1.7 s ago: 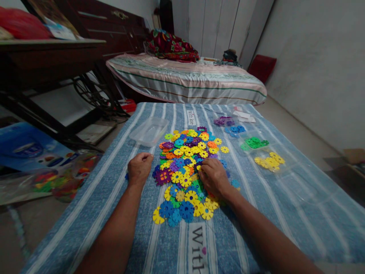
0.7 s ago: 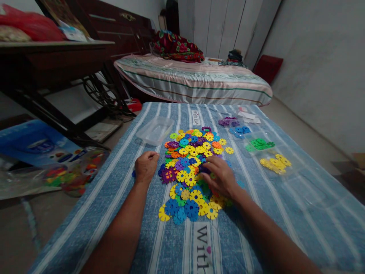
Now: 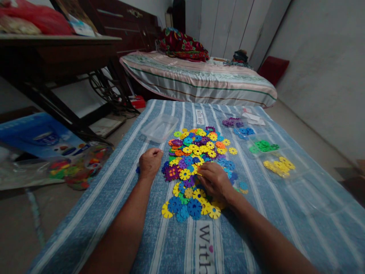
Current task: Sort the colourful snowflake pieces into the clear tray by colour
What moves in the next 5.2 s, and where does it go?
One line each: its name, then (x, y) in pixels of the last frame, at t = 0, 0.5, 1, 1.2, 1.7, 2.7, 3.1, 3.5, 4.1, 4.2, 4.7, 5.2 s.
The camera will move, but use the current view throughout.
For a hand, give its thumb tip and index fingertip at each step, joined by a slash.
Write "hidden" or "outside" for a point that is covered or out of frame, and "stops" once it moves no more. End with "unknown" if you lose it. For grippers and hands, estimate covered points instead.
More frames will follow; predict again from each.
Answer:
yellow snowflake piece: (197, 174) (283, 159) hidden hidden hidden hidden hidden hidden hidden hidden hidden hidden
yellow snowflake piece: (185, 174) (185, 174) (185, 174) (185, 174) (183, 176) (282, 156) hidden hidden hidden hidden hidden hidden
yellow snowflake piece: hidden hidden hidden hidden hidden (196, 170) (196, 170) (196, 169) (197, 168) (196, 168) (206, 166) (278, 167)
right hand: (199, 175)/(198, 177) (274, 152)/(272, 150) (210, 173)/(208, 172) (190, 181)/(192, 179) (181, 181)/(185, 179) (273, 148)/(272, 156) (216, 167)/(215, 170) (194, 176)/(194, 171) (194, 176)/(194, 170) (194, 175)/(195, 169) (207, 166)/(209, 171) (266, 162)/(267, 165)

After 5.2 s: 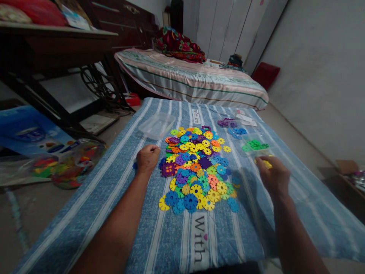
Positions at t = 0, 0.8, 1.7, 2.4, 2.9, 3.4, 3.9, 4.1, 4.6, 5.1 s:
yellow snowflake piece: (214, 196) (214, 196) (214, 196) (212, 195) (223, 189) (275, 169) hidden hidden hidden hidden
yellow snowflake piece: (209, 204) (209, 204) (209, 204) (209, 204) (209, 204) (209, 204) (209, 202) (207, 201) (230, 182) hidden
right hand: (256, 159)/(257, 162) (221, 191)/(224, 186) (249, 176)/(246, 177) (215, 201)/(211, 193) (225, 191)/(220, 190) (265, 162)/(263, 164) (205, 210)/(204, 197) (206, 205)/(204, 198) (233, 181)/(229, 183) (230, 174)/(228, 173)

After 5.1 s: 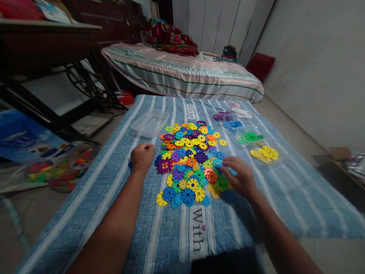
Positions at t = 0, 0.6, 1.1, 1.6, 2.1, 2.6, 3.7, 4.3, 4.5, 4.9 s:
yellow snowflake piece: (193, 185) (194, 186) (195, 187) (196, 189) (203, 197) (202, 200) (200, 200) (201, 200) (206, 195) (205, 194)
right hand: (225, 168)/(223, 166) (194, 196)/(191, 183) (194, 200)/(195, 188) (194, 200)/(193, 189) (199, 203)/(203, 195) (198, 204)/(202, 195) (199, 202)/(193, 188) (202, 201)/(203, 197) (206, 196)/(208, 197) (206, 197)/(208, 198)

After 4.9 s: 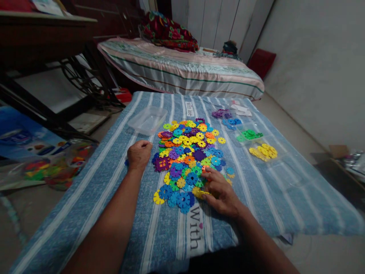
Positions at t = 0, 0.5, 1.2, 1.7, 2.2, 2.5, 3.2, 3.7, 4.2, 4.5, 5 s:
yellow snowflake piece: (202, 193) (270, 151) hidden hidden hidden hidden hidden hidden hidden hidden hidden
left hand: (149, 145)/(151, 146) (149, 144)/(149, 146) (149, 145)/(150, 147) (149, 146)/(151, 148) (149, 146)/(150, 148) (149, 148)/(150, 150) (151, 150)/(151, 153) (150, 149)/(150, 152) stops
right hand: (203, 195)/(205, 197) (263, 147)/(261, 151) (196, 169)/(195, 172) (179, 194)/(178, 187) (199, 164)/(197, 165) (198, 164)/(198, 164) (197, 164)/(196, 167) (196, 164)/(196, 168) (193, 168)/(193, 172) (193, 166)/(194, 170) (222, 147)/(219, 149)

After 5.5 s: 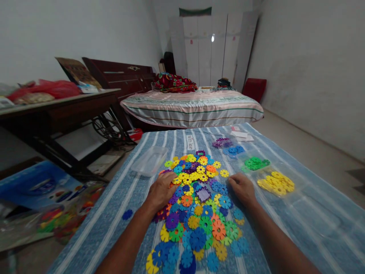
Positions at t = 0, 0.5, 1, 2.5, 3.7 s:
yellow snowflake piece: (177, 180) (182, 172) (271, 175) hidden hidden
yellow snowflake piece: hidden hidden (194, 175) (202, 175) (197, 172)
left hand: (176, 185)/(179, 179) (183, 172)/(180, 179) (267, 168)/(267, 166) (200, 169)/(200, 172) (199, 172)/(200, 175)

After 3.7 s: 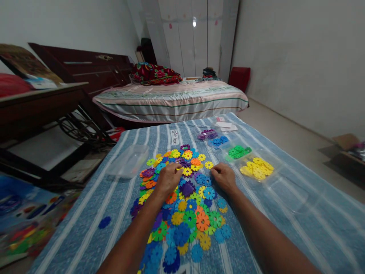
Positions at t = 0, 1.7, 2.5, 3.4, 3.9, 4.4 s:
left hand: (181, 169)/(183, 171) (202, 166)/(205, 170) (181, 175)/(184, 177) unknown

